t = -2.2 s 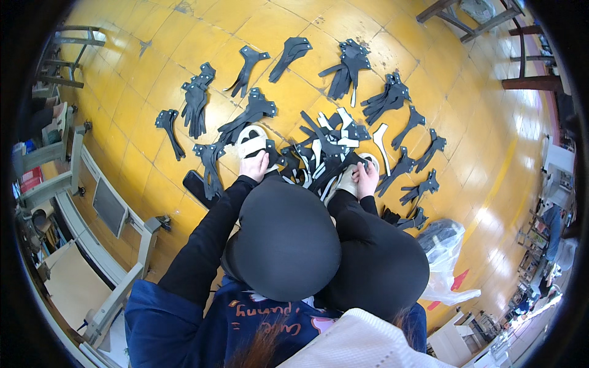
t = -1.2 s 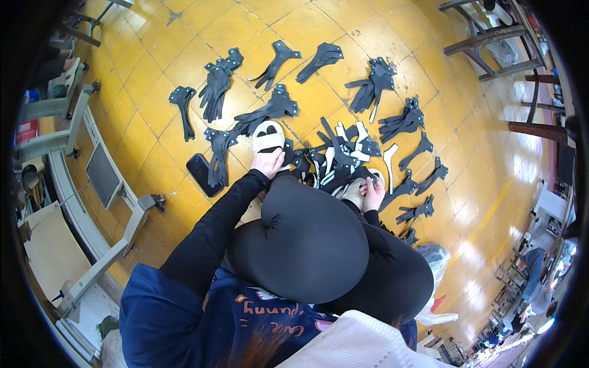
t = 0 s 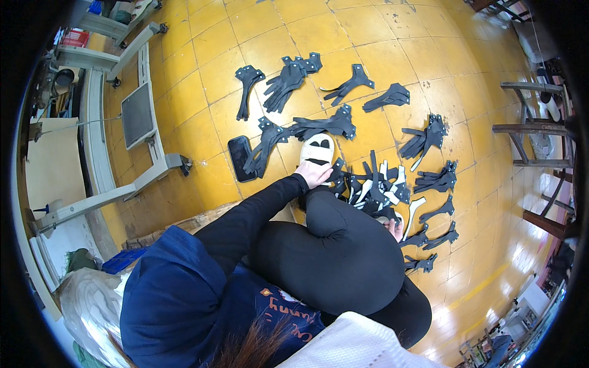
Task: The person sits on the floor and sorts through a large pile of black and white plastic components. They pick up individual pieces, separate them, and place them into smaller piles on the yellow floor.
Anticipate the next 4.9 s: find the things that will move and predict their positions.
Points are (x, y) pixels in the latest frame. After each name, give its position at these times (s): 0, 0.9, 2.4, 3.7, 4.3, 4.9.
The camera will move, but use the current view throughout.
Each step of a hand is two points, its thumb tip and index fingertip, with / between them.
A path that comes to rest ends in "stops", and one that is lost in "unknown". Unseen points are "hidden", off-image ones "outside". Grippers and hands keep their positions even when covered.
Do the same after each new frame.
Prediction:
black Y-shaped strap: (336, 171) (333, 166) (296, 81) (344, 144) (335, 155) (327, 167)
left hand: (331, 173)/(327, 171) (333, 168)/(327, 169) (296, 90)/(299, 88) (336, 148)/(339, 150) (328, 155)/(331, 157) (322, 169)/(320, 167)
right hand: (394, 218)/(392, 220) (387, 217)/(386, 215) (383, 205)/(379, 200) (384, 204)/(379, 199) (406, 213)/(405, 209) (400, 222)/(399, 220)

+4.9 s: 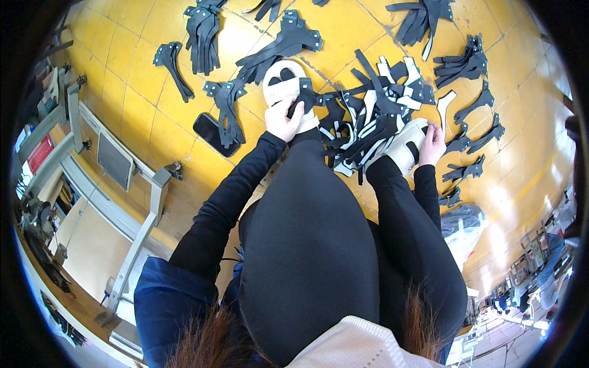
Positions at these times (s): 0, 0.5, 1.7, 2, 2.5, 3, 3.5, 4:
black Y-shaped strap: (307, 98) (308, 98) (308, 98) (306, 101) (297, 98) (292, 94) stops
left hand: (302, 104)/(299, 101) (302, 104)/(300, 100) (300, 105)/(299, 101) (293, 105)/(294, 100) (286, 99)/(288, 94) (281, 96)/(283, 91) stops

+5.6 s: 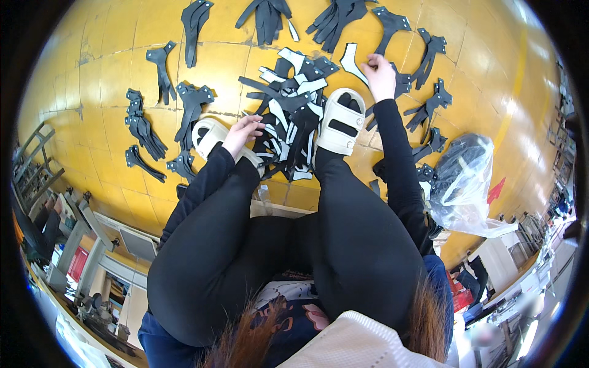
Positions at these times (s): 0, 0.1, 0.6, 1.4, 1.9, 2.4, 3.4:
black Y-shaped strap: hidden hidden hidden (298, 113) (373, 43) (387, 23) (387, 23)
black Y-shaped strap: hidden hidden hidden (280, 109) (286, 97) (285, 104) (276, 107)
left hand: (256, 123)/(261, 118) (257, 120)/(262, 116) (268, 124)/(273, 116) (273, 121)/(276, 104) (259, 102)/(262, 89) (269, 130)/(267, 127) (275, 114)/(271, 98)
right hand: (364, 66)/(370, 58) (356, 74)/(364, 64) (357, 72)/(361, 68) (305, 116)/(312, 106) (376, 38)/(376, 30) (353, 67)/(365, 64) (288, 119)/(294, 112)

